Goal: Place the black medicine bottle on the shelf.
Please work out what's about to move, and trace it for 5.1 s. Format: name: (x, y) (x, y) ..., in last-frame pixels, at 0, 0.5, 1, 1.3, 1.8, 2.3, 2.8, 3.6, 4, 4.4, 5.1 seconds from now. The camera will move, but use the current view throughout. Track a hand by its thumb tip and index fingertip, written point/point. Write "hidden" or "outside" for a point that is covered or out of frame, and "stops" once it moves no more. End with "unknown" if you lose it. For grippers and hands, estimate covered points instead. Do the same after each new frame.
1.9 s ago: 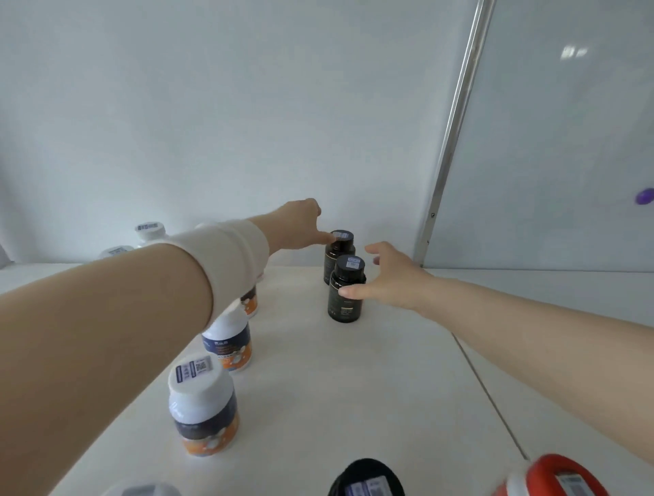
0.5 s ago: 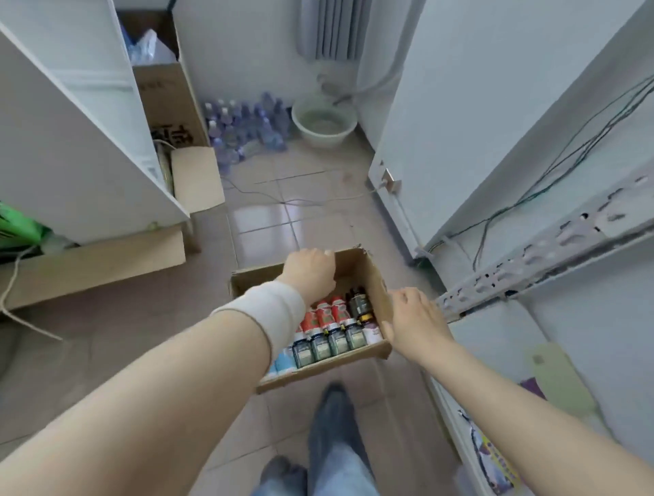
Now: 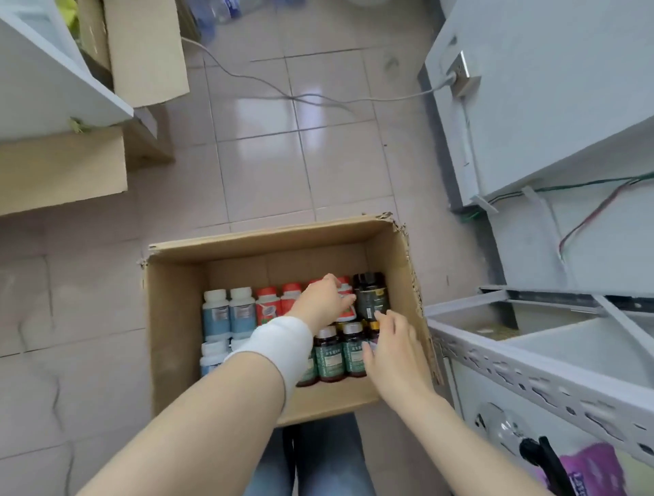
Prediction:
black medicine bottle: (371, 295) (372, 297) (307, 284) (295, 289) (284, 282) outside hidden hidden hidden hidden hidden
black medicine bottle: hidden hidden hidden hidden (351, 290) outside hidden hidden hidden hidden hidden
left hand: (355, 294)/(336, 284) (375, 275)/(358, 280) (305, 259)/(297, 264) (292, 268)/(291, 273) (281, 252)/(286, 259) outside unknown
right hand: (364, 335)/(377, 303) (362, 319)/(377, 291) (365, 287)/(364, 267) (359, 299)/(358, 267) (337, 292)/(346, 254) unknown

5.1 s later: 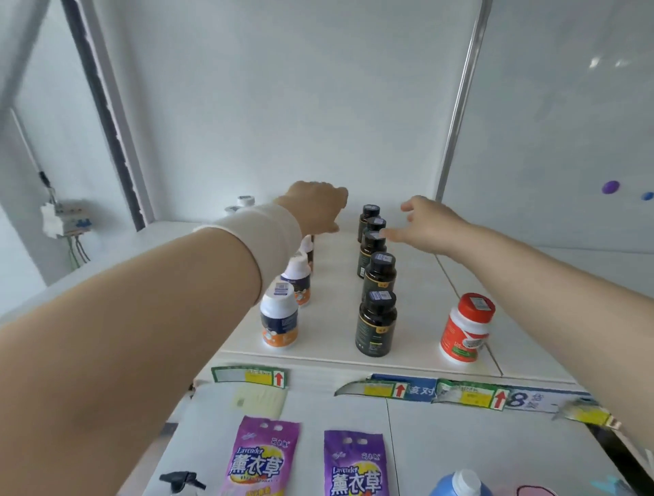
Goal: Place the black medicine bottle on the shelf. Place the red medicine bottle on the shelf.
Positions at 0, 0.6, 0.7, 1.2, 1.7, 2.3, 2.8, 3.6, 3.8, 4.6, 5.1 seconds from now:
red medicine bottle: outside outside outside outside outside outside outside outside outside (430, 215) (414, 226)
red medicine bottle: outside outside outside outside outside outside outside outside outside (492, 242) (437, 245)
left hand: (338, 222)/(338, 200) outside outside outside outside outside outside outside outside (461, 186)/(442, 186) (432, 220)/(417, 214)
right hand: (376, 233)/(398, 209) outside outside outside outside outside outside outside outside (471, 249)/(475, 225) (425, 254)/(430, 231)

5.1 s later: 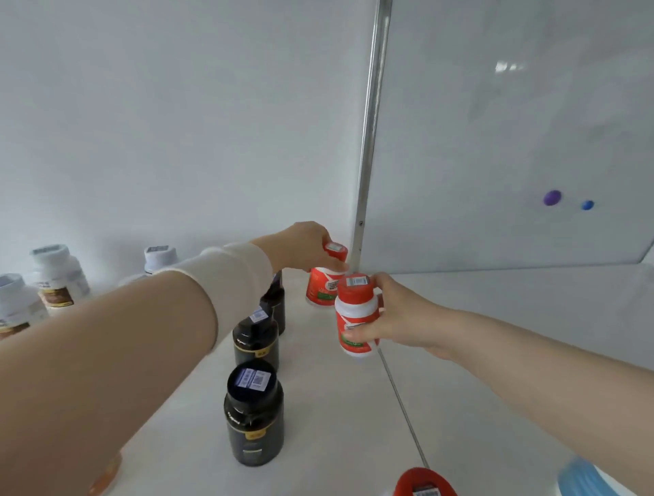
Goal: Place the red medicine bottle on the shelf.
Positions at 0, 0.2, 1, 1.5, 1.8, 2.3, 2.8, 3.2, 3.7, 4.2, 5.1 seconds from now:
red medicine bottle: (327, 275) (327, 274) (336, 264) stops
red medicine bottle: (357, 315) (346, 306) (337, 298) (350, 378) (350, 378) hidden hidden hidden hidden hidden hidden
left hand: (351, 265)/(331, 254) (347, 264)/(326, 257) (330, 256)/(321, 228) (175, 270)/(184, 222) unknown
right hand: (340, 332)/(348, 285) (335, 325)/(338, 285) (334, 295)/(340, 263) (283, 300)/(288, 246) outside unknown

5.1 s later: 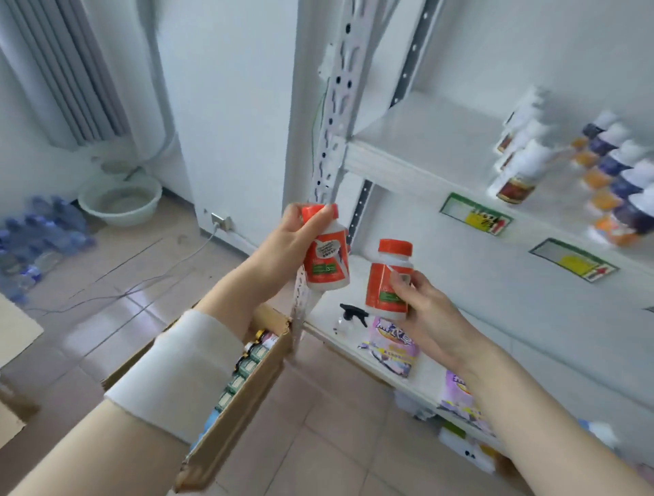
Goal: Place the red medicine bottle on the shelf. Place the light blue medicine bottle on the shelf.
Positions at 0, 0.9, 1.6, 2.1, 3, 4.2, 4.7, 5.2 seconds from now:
red medicine bottle: (325, 248) outside outside outside hidden hidden hidden hidden
red medicine bottle: (389, 279) outside outside outside hidden hidden hidden hidden
light blue medicine bottle: hidden hidden hidden hidden hidden hidden (177, 418) (181, 399)
light blue medicine bottle: (184, 395) (184, 395) (184, 395) (184, 395) (184, 395) (184, 395) (197, 388) (207, 374)
left hand: (329, 208)/(331, 210) outside outside outside (527, 175)/(533, 130) (155, 398)/(148, 393) (162, 401)/(159, 401) (174, 382)/(168, 400)
right hand: (387, 276)/(377, 269) outside outside outside (601, 177)/(592, 139) (187, 390)/(194, 380) (188, 397)/(199, 382) (195, 385)/(212, 373)

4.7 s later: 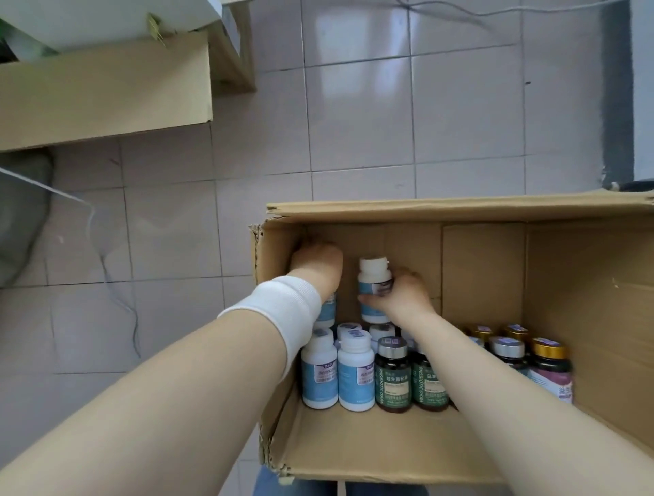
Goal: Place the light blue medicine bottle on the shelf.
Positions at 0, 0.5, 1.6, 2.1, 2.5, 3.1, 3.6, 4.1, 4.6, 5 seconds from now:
light blue medicine bottle: (325, 307) (347, 289) hidden hidden hidden hidden hidden hidden hidden hidden
light blue medicine bottle: (375, 289) (402, 285) hidden hidden hidden hidden hidden hidden hidden hidden
left hand: (328, 266)/(326, 253) (359, 259)/(335, 265) unknown
right hand: (356, 296)/(384, 278) (378, 290)/(408, 285) unknown

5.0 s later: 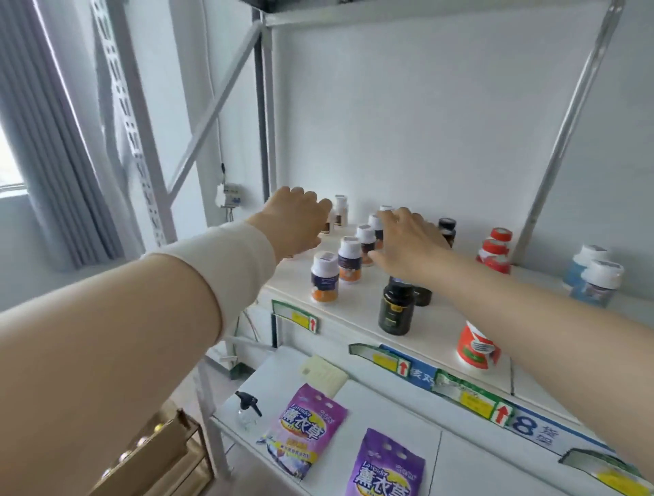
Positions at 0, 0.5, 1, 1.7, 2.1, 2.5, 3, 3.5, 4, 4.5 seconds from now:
light blue medicine bottle: hidden outside outside outside outside (28, 442) (69, 343) (147, 307) (463, 276) (604, 268)
light blue medicine bottle: hidden outside outside outside outside (87, 436) (122, 368) (170, 337) (535, 343) outside
left hand: (319, 228)/(321, 203) (50, 302)/(53, 282) (5, 436)/(1, 426) outside outside (34, 427)/(32, 425) (74, 328)/(77, 328) (159, 275)/(172, 284) (500, 228)/(499, 253) outside/(640, 255)
right hand: (370, 246)/(378, 213) (100, 301)/(112, 274) (70, 409)/(71, 390) outside outside/(51, 484) (71, 440)/(83, 434) (115, 365)/(117, 370) (149, 332)/(183, 340) (548, 363)/(509, 329) outside

